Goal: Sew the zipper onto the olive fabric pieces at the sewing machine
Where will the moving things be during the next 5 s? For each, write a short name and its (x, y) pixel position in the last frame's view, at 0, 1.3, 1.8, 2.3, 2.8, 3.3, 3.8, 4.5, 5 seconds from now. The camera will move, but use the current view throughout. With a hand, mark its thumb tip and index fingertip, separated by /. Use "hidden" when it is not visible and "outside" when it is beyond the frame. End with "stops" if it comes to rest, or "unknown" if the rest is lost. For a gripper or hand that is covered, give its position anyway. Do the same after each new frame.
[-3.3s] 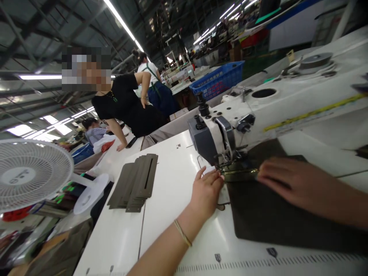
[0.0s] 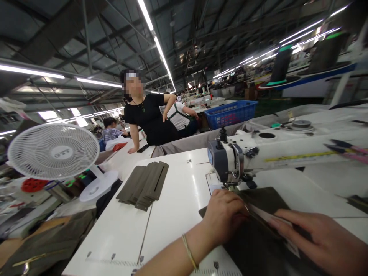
olive fabric panel with gold zipper: (262, 234) (266, 227) (271, 220) (273, 221) (261, 213) (264, 216) (271, 223) (264, 223) (263, 217)
left hand: (248, 218)/(249, 215) (234, 238)/(235, 238) (236, 218)/(236, 210) (237, 218)/(237, 212) (233, 216)/(235, 198) (238, 215)/(241, 201) (236, 216)/(240, 204) (226, 207)/(231, 205) (232, 206)/(231, 209)

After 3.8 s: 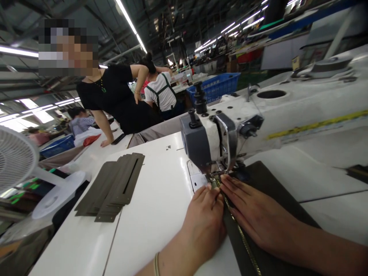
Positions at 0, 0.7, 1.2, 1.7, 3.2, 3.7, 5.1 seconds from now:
olive fabric panel with gold zipper: (265, 220) (256, 220) (254, 212) (255, 213) (263, 206) (261, 201) (245, 189)
left hand: (222, 215)/(226, 197) (210, 204)/(215, 200) (217, 200)/(215, 206) (213, 199)/(215, 203) (228, 226)/(231, 214) (230, 227)/(231, 215) (219, 205)/(222, 200)
right hand: (232, 206)/(219, 187) (229, 199)/(217, 183) (231, 198)/(217, 183) (230, 196)/(213, 178) (248, 247)/(231, 217) (258, 238)/(231, 227) (222, 170)/(223, 179)

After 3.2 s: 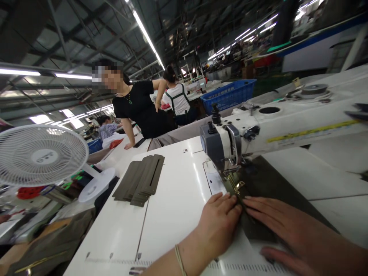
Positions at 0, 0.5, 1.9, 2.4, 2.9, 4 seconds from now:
olive fabric panel with gold zipper: (270, 197) (269, 194) (256, 186) (263, 183) (261, 182) (254, 180)
left hand: (239, 213)/(242, 204) (241, 214)/(243, 205) (232, 198)/(235, 194) (230, 205)/(237, 197) (233, 201)/(237, 198) (230, 195)/(233, 193)
right hand: (256, 227)/(242, 204) (265, 222)/(243, 215) (235, 170)/(236, 178) (253, 205)/(236, 201) (256, 204)/(233, 198) (257, 194)/(235, 190)

